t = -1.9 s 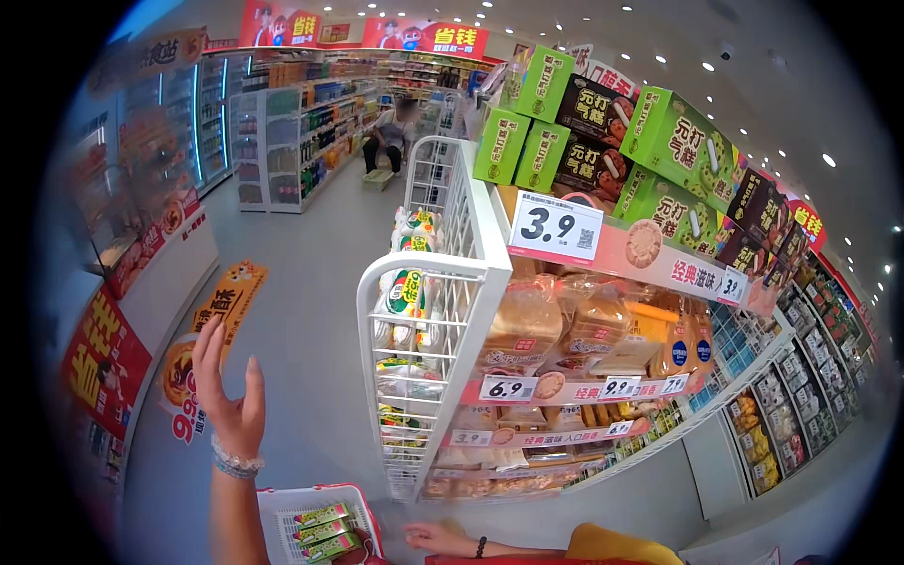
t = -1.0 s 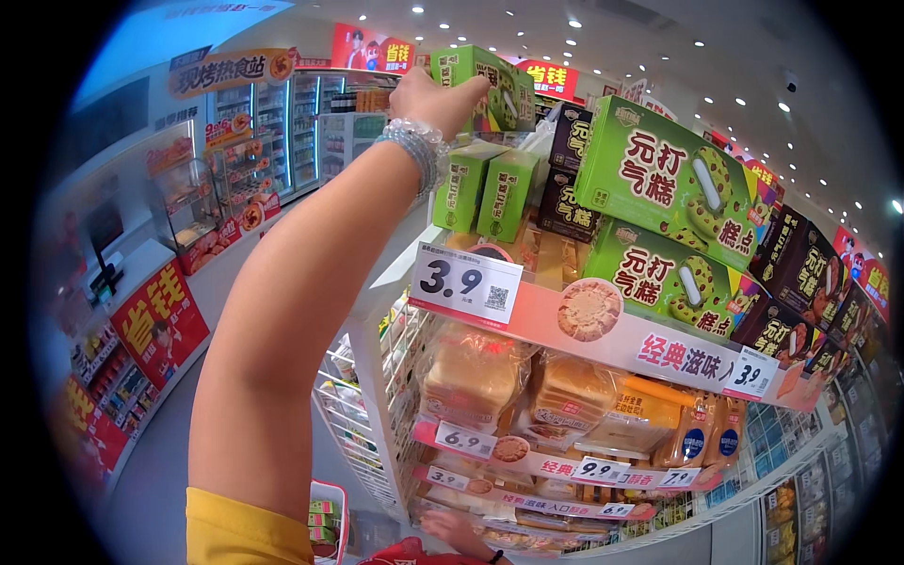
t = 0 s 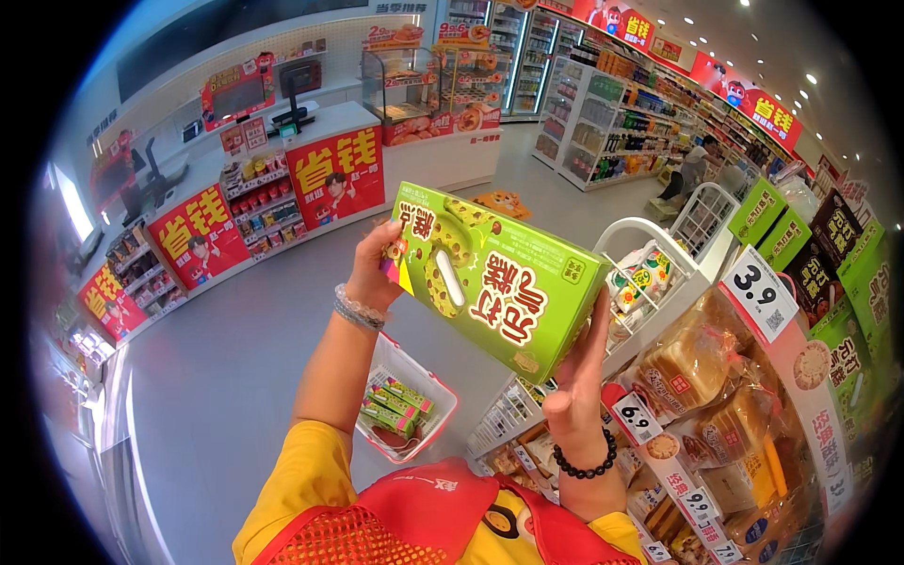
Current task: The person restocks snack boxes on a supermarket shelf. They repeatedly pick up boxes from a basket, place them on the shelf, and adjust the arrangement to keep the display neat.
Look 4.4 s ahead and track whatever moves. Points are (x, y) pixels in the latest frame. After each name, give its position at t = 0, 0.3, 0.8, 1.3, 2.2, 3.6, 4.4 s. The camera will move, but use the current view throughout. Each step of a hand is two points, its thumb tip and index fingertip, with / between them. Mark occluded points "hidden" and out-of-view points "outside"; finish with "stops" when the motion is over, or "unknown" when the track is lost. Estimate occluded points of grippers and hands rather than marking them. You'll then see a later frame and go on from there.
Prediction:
green snack cake box: (494, 280) (468, 290) (478, 330) (469, 347) (478, 362) (819, 159) (813, 181)
left hand: (395, 224)/(428, 216) (457, 321)/(424, 213) (455, 367)/(410, 231) (510, 293)/(528, 290) (552, 294)/(557, 295) (808, 151)/(777, 89) (813, 195)/(794, 126)
right hand: (551, 400)/(606, 285) (542, 319)/(497, 307) (516, 311)/(465, 299) (470, 360)/(423, 372) (459, 367)/(421, 372) (586, 527)/(595, 477) (595, 526)/(610, 487)

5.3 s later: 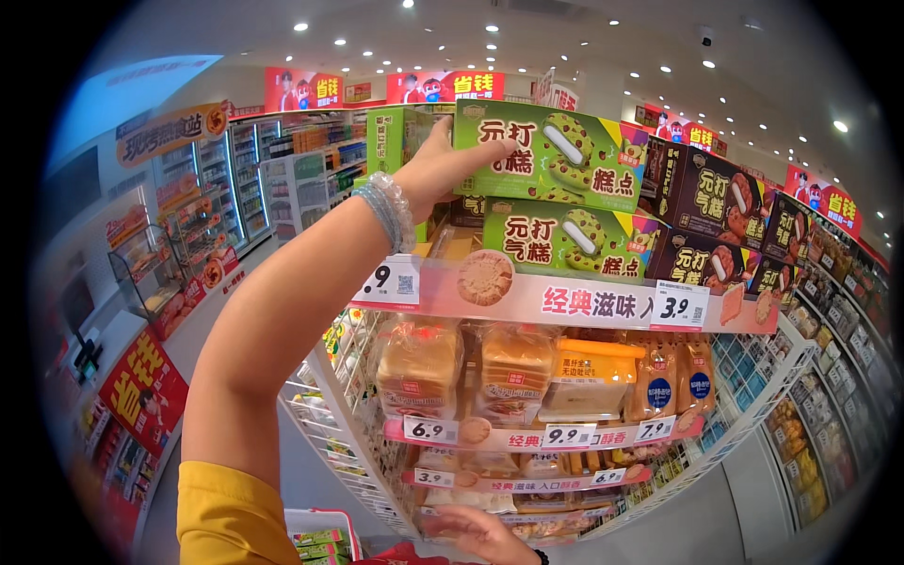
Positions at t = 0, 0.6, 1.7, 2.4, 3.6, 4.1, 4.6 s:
green snack cake box: (551, 155) (523, 341) (627, 441) (495, 428) (311, 495) (333, 550) (315, 549)
green snack cake box: (572, 242) (572, 242) (497, 172) (209, 289) (277, 554) outside (327, 563)
left hand: (514, 147)/(470, 134) (417, 326)/(428, 230) (439, 185)/(423, 144) (177, 334)/(142, 269) outside/(226, 548) outside outside
right hand: (456, 537)/(435, 508) (559, 520)/(575, 431) (651, 514)/(643, 479) (541, 501)/(545, 442) (337, 504)/(342, 488) (356, 542)/(359, 545) (345, 523)/(340, 539)

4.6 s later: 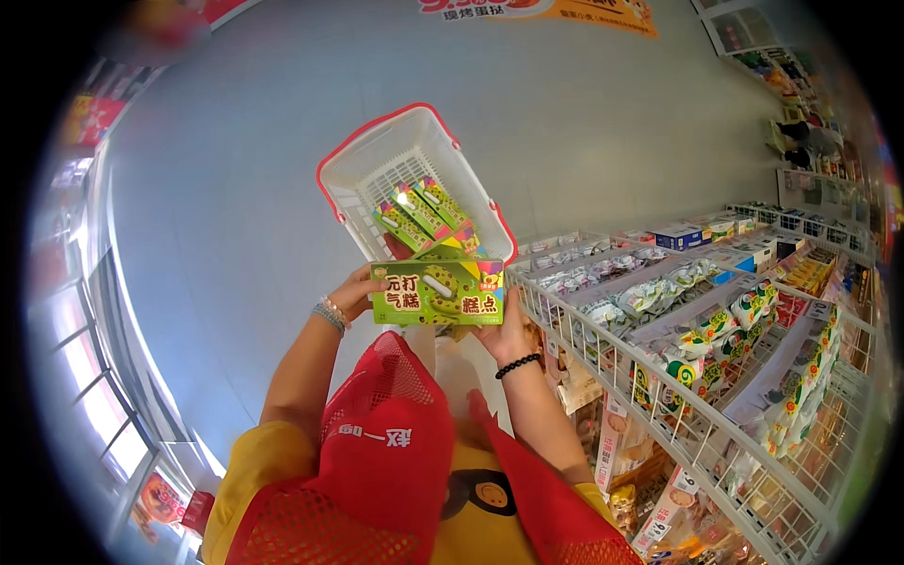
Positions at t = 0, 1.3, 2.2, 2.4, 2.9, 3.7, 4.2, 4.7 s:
green snack cake box: (445, 257) (438, 240) stops
green snack cake box: (438, 292) (443, 231) stops
dark brown snack cake box: outside outside outside outside outside hidden outside (602, 476)
dark brown snack cake box: outside outside outside outside outside hidden outside (571, 557)
left hand: (386, 282)/(394, 270) (617, 378)/(644, 338) outside outside outside unknown
right hand: (511, 285)/(481, 281) (540, 407)/(535, 386) (587, 487)/(590, 473) (591, 488)/(594, 475) (593, 489)/(597, 474) (605, 532)/(616, 516) outside outside

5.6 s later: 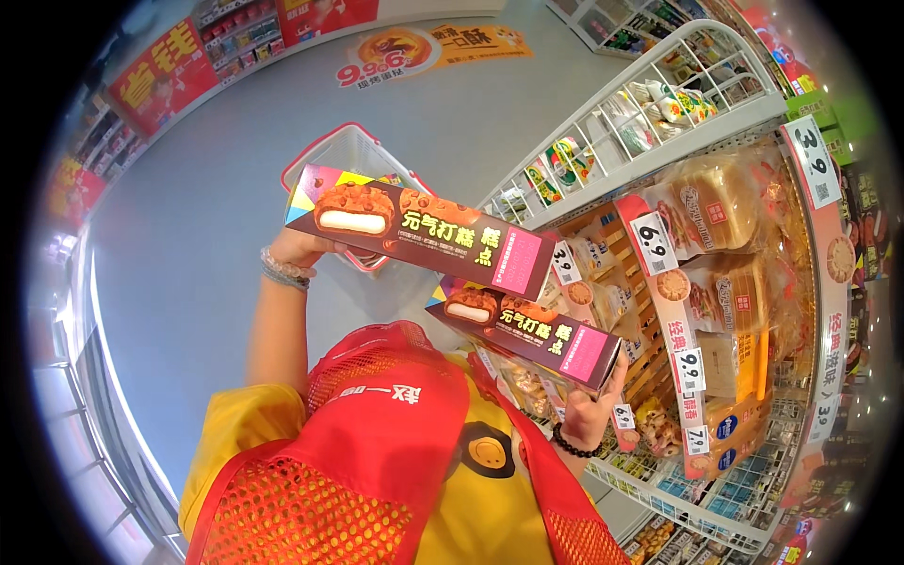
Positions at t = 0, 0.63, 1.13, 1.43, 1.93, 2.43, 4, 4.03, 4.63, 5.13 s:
dark brown snack cake box: (421, 233) (368, 233) (446, 288) (490, 290) (481, 290) (469, 298) (837, 262) (837, 263) (839, 280) (837, 251)
dark brown snack cake box: (525, 332) (561, 326) (554, 285) (554, 258) (561, 269) (548, 273) (874, 271) (874, 271) (874, 278) (873, 252)
left hand: (343, 247)/(352, 191) (306, 244)/(322, 191) (373, 288)/(401, 230) (409, 273)/(440, 227) (383, 246)/(433, 208) (368, 257)/(418, 213) (854, 234)/(864, 193) (853, 235)/(863, 191) (849, 236)/(871, 212) (851, 207)/(864, 182)
right hand: (575, 392)/(611, 341) (579, 383)/(628, 344) (589, 364)/(620, 324) (593, 349)/(598, 313) (582, 401)/(599, 346) (555, 434)/(614, 337) (865, 340)/(872, 309) (863, 340)/(871, 311) (855, 353)/(867, 323) (857, 330)/(865, 294)

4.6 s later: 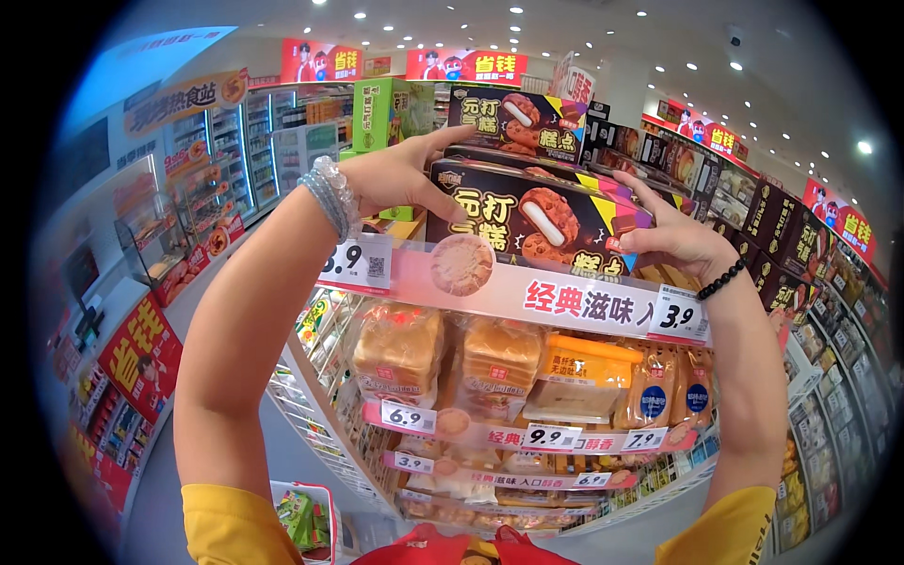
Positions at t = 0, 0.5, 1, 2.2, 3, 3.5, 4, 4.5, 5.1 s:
dark brown snack cake box: (540, 223) (501, 220) (472, 217) (421, 205) (406, 203) stops
dark brown snack cake box: (544, 169) (501, 169) (469, 166) (429, 160) (466, 173) stops
dark brown snack cake box: (642, 199) (642, 199) (642, 199) (642, 199) (642, 199) (631, 210) (626, 209) (629, 213) (617, 209)
left hand: (460, 218)/(477, 137) (421, 207)/(436, 139) (395, 197)/(403, 152) (323, 107)/(345, 146) (626, 61)/(589, 50) (614, 212)/(603, 160) (630, 219)/(608, 163) (667, 210)/(626, 194) (633, 212)/(615, 183)
right hand: (620, 241)/(615, 181) (583, 237)/(578, 176) (547, 219)/(556, 170) (510, 216)/(552, 136) (702, 505)/(712, 431) (700, 497)/(697, 450) (696, 499)/(688, 454) (696, 498)/(687, 461) (699, 501)/(691, 462)

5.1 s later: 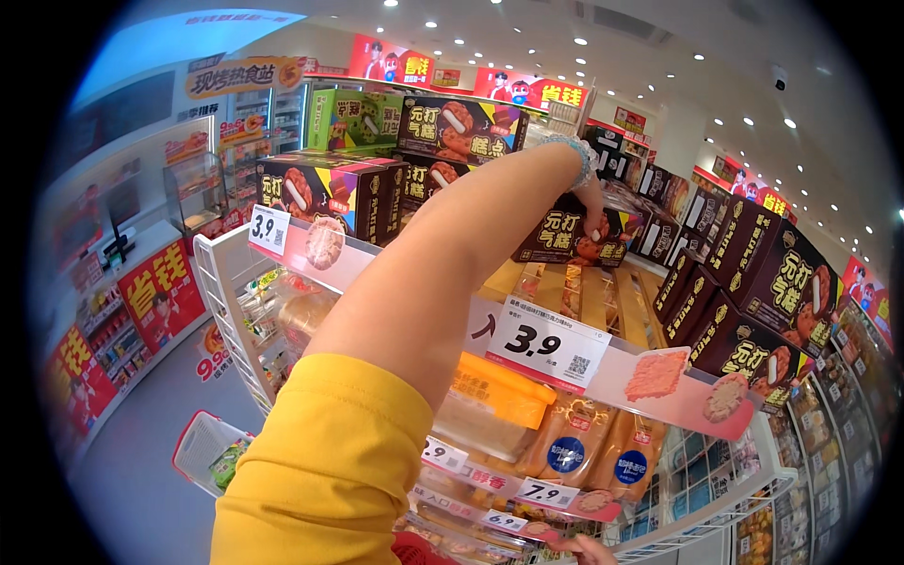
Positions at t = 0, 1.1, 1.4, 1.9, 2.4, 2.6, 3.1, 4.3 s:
dark brown snack cake box: (576, 233) (257, 471) (338, 512) (328, 522) (309, 505) (295, 499) (257, 499) (242, 493)
dark brown snack cake box: hidden (229, 339) (357, 454) (324, 465) (345, 454) (319, 453) (259, 442) (229, 438)
left hand: (584, 235)/(583, 206) (260, 513)/(232, 313) (269, 526)/(293, 437) (193, 467)/(279, 431) (223, 491)/(259, 431) (212, 484)/(252, 434) (188, 479)/(226, 420) (188, 496)/(183, 396)
right hand: outside/(575, 536) outside/(479, 488) (345, 554)/(369, 492) (368, 548)/(364, 507) (312, 555)/(327, 501) outside/(357, 511) outside/(381, 508) (264, 533)/(303, 463)

